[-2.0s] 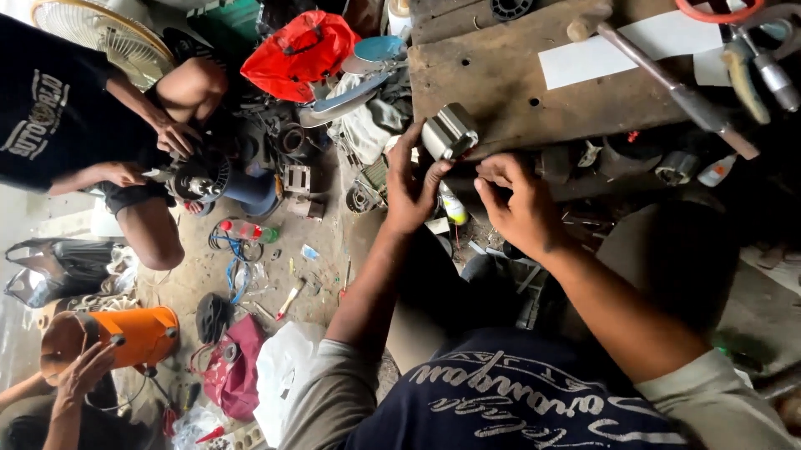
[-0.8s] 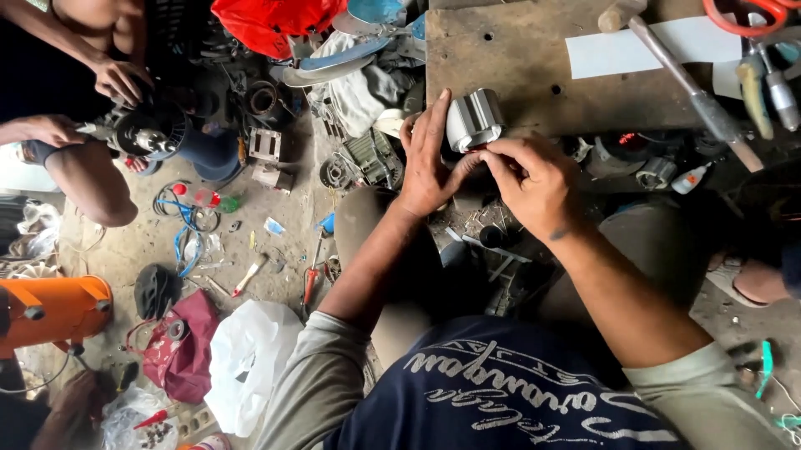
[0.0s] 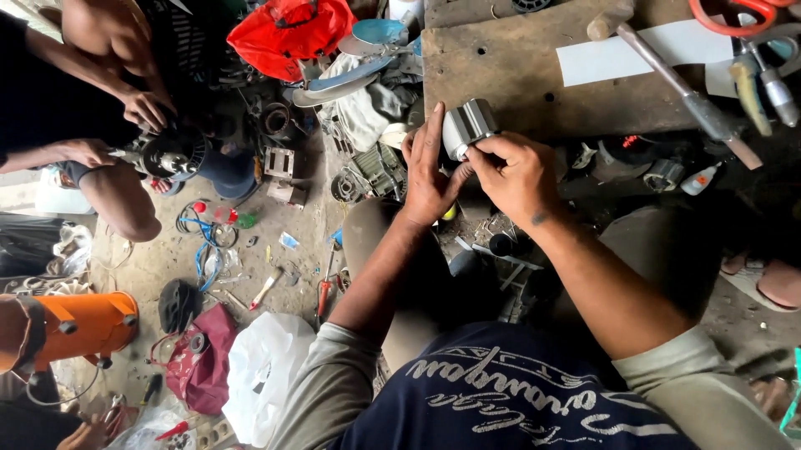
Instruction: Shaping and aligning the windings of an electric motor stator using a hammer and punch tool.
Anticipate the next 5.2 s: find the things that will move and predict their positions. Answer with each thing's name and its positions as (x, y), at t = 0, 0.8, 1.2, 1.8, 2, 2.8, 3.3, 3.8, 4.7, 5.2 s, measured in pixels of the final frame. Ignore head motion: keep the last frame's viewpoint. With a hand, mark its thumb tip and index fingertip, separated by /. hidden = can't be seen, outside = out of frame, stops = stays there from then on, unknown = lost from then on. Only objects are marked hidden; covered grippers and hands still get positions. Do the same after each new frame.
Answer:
silver metal motor stator: (469, 127) (468, 149) (463, 167) (468, 136) (467, 136) (481, 113) (483, 121) (465, 113) (463, 139) (462, 140)
thin copper wire: hidden hidden hidden (479, 159) (479, 161) (469, 152) (468, 155) (487, 157) (485, 183) (484, 165)
left hand: (480, 162)/(438, 106) (453, 158)/(463, 125) (452, 168)/(466, 143) (440, 128)/(437, 105) (434, 122)/(428, 115) (475, 121)/(464, 94) (481, 133)/(467, 99) (451, 136)/(435, 96) (473, 174)/(429, 120) (479, 172)/(435, 128)
right hand: (468, 147)/(478, 153) (493, 160)/(493, 156) (567, 208)/(559, 189) (505, 152)/(507, 147) (497, 151)/(502, 147) (512, 142)/(513, 140) (516, 148)/(513, 144) (502, 180)/(496, 173) (498, 237)/(483, 221) (480, 209)/(471, 203)

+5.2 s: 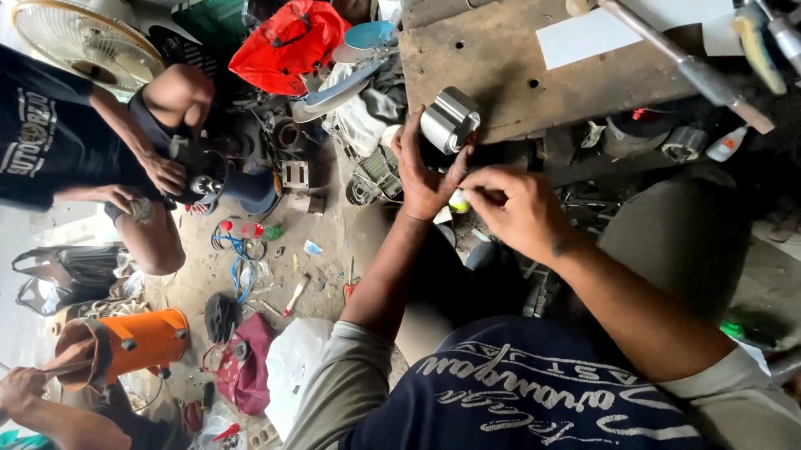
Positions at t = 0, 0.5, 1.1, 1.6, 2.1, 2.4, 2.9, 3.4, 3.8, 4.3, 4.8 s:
silver metal motor stator: (451, 120) (453, 121) (453, 117) (455, 119) (459, 124) (451, 119) (436, 119) (416, 114) (421, 123) (448, 109) (443, 104)
thin copper wire: (471, 144) hidden hidden hidden (488, 147) (433, 92) hidden hidden hidden hidden (473, 117)
left hand: (475, 150)/(419, 112) (476, 153)/(422, 111) (473, 166)/(438, 101) (449, 105)/(464, 78) (445, 119)/(448, 83) (426, 108)/(422, 86) (405, 99)/(387, 87) (391, 88)/(387, 77) (405, 98)/(399, 85) (447, 129)/(437, 95) (430, 104)/(429, 103)
right hand: (473, 191)/(462, 186) (475, 135)/(484, 139) (466, 129)/(483, 134) (476, 136)/(473, 134) (529, 156)/(523, 151) (484, 124)/(491, 120) (466, 126)/(481, 115) (451, 115)/(461, 105) (457, 127)/(454, 112) (466, 125)/(471, 104) (499, 139)/(499, 140)

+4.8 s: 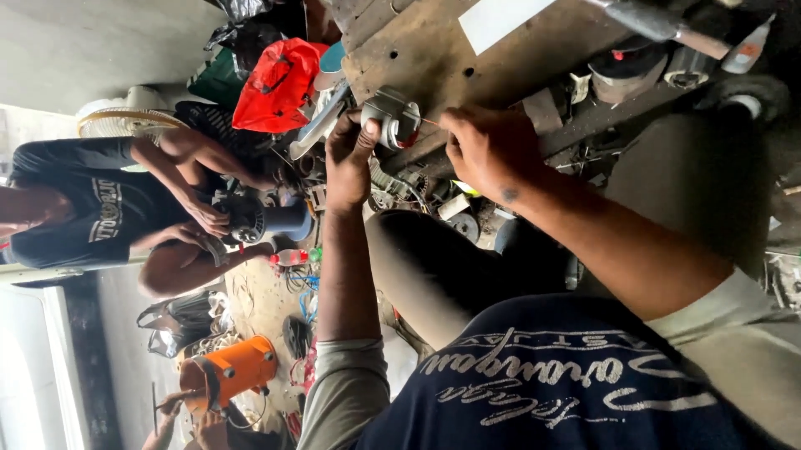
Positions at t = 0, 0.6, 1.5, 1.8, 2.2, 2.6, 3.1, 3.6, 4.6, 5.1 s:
silver metal motor stator: (390, 119) (390, 118) (405, 130) (402, 133) (397, 133) (398, 131) stops
thin copper wire: (423, 122) (410, 139) (428, 151) hidden hidden hidden hidden hidden (421, 145) (424, 141)
left hand: (375, 123)/(379, 120) (369, 125)/(364, 104) (433, 159)/(374, 121) (435, 154)/(377, 128) (434, 154)/(376, 129) (429, 155)/(376, 130) (427, 148)/(373, 127) (369, 114)/(383, 89) (383, 131)/(365, 104) (396, 156)/(372, 120)
right hand: (455, 136)/(454, 137) (439, 124)/(436, 129) (447, 198)/(430, 176) (430, 188)/(418, 184) (414, 143)/(417, 144) (409, 143)/(424, 144) (471, 158)/(461, 146) (423, 134)/(419, 134) (428, 127)/(428, 128) (447, 134)/(435, 133)

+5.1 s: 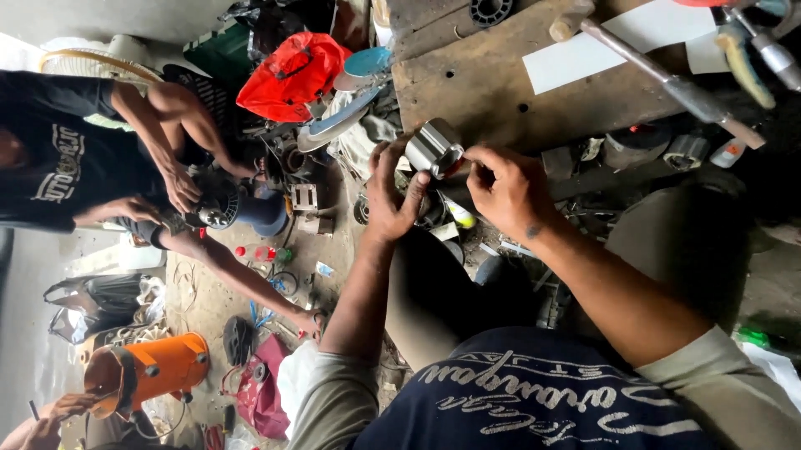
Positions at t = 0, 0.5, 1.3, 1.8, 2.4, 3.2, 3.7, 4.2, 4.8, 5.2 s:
silver metal motor stator: (434, 148) (430, 137) (421, 141) (434, 150) (438, 143) (435, 146) (430, 149) (437, 151) (418, 153) (417, 145)
thin copper wire: (456, 166) (447, 160) (461, 161) (468, 166) (464, 166) hidden hidden hidden (474, 158) (438, 159)
left hand: (430, 175)/(412, 137) (424, 150)/(405, 128) (446, 170)/(396, 134) (452, 181)/(406, 133) (455, 174)/(411, 132) (457, 172)/(409, 135) (446, 176)/(408, 138) (404, 162)/(379, 113) (403, 150)/(423, 121) (370, 124)/(387, 109)
right hand: (477, 165)/(469, 161) (477, 168)/(465, 161) (484, 184)/(470, 178) (504, 195)/(489, 183) (494, 228)/(472, 198) (450, 159)/(449, 156) (448, 165)/(442, 167) (462, 160)/(468, 156) (502, 176)/(495, 160) (456, 159)/(452, 150)

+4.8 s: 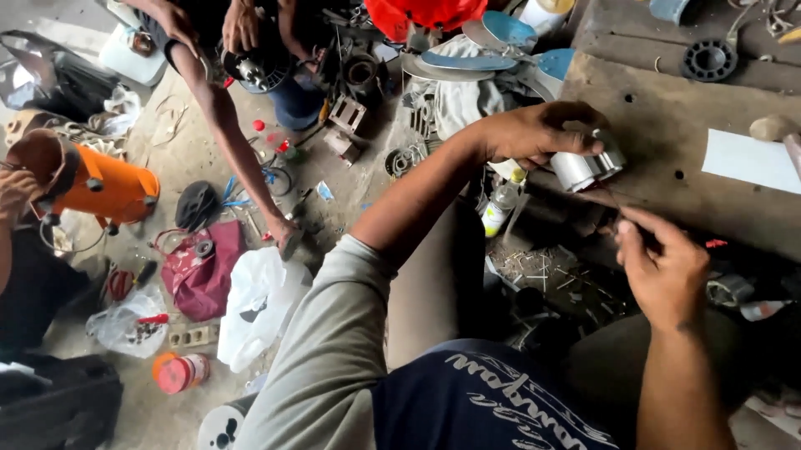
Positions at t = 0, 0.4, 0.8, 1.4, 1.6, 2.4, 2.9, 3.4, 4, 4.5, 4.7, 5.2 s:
silver metal motor stator: (587, 160) (584, 151) (583, 158) (600, 151) (610, 146) (623, 148) (622, 141) (616, 127) (586, 145) (575, 137) stops
thin copper wire: (609, 198) (596, 177) (594, 182) (582, 179) (597, 174) (611, 175) (620, 176) (597, 161) (587, 175) (578, 165) (581, 165) (585, 195)
left hand: (593, 150)/(604, 133) (568, 103)/(566, 98) (563, 134)/(569, 121) (565, 116)/(573, 98) (551, 108)/(555, 88) (597, 164)/(601, 121) (595, 162)/(605, 109) (585, 153)/(577, 94) (568, 188)/(566, 118) (561, 183)/(561, 111) (561, 185)/(562, 105) (562, 184)/(555, 106)
right hand: (626, 231)/(629, 212) (609, 188)/(610, 178) (607, 181)/(612, 177) (603, 180)/(612, 185) (611, 172)/(617, 178) (617, 177)/(634, 170) (620, 186)/(630, 185) (599, 199)/(604, 176) (608, 200)/(603, 178) (600, 203)/(593, 165) (604, 204)/(596, 173) (596, 355)/(604, 326)

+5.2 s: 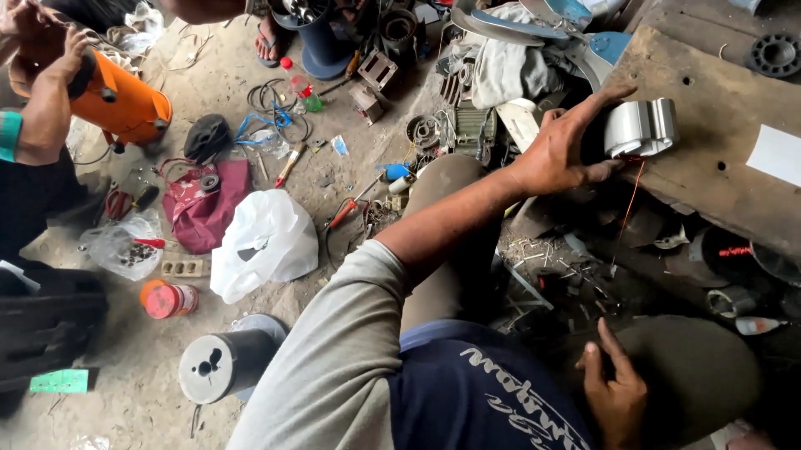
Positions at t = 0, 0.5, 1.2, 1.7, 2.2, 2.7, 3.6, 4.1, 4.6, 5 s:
silver metal motor stator: (641, 127) (641, 127) (641, 127) (641, 127) (641, 127) (685, 160) (694, 159) (670, 148) stops
thin copper wire: (633, 190) (633, 190) (633, 190) (633, 190) (633, 190) (673, 203) (671, 215) (590, 234) (658, 178) hidden
left hand: (603, 175)/(625, 88) (612, 169)/(628, 83) (487, 165)/(499, 171) (489, 174)/(497, 186) (501, 161)/(508, 156) (655, 197)/(687, 123) (661, 195)/(707, 135) (657, 196)/(671, 128) (648, 195)/(672, 127) (635, 202)/(685, 103)
right hand: (588, 351)/(603, 326) (682, 352)/(725, 341) (675, 344)/(726, 327) (679, 354)/(721, 342) (694, 362)/(724, 354) (645, 231)/(682, 202) (628, 265)/(643, 238) (580, 252)/(591, 225) (675, 187)/(679, 195) (673, 169)/(663, 198)

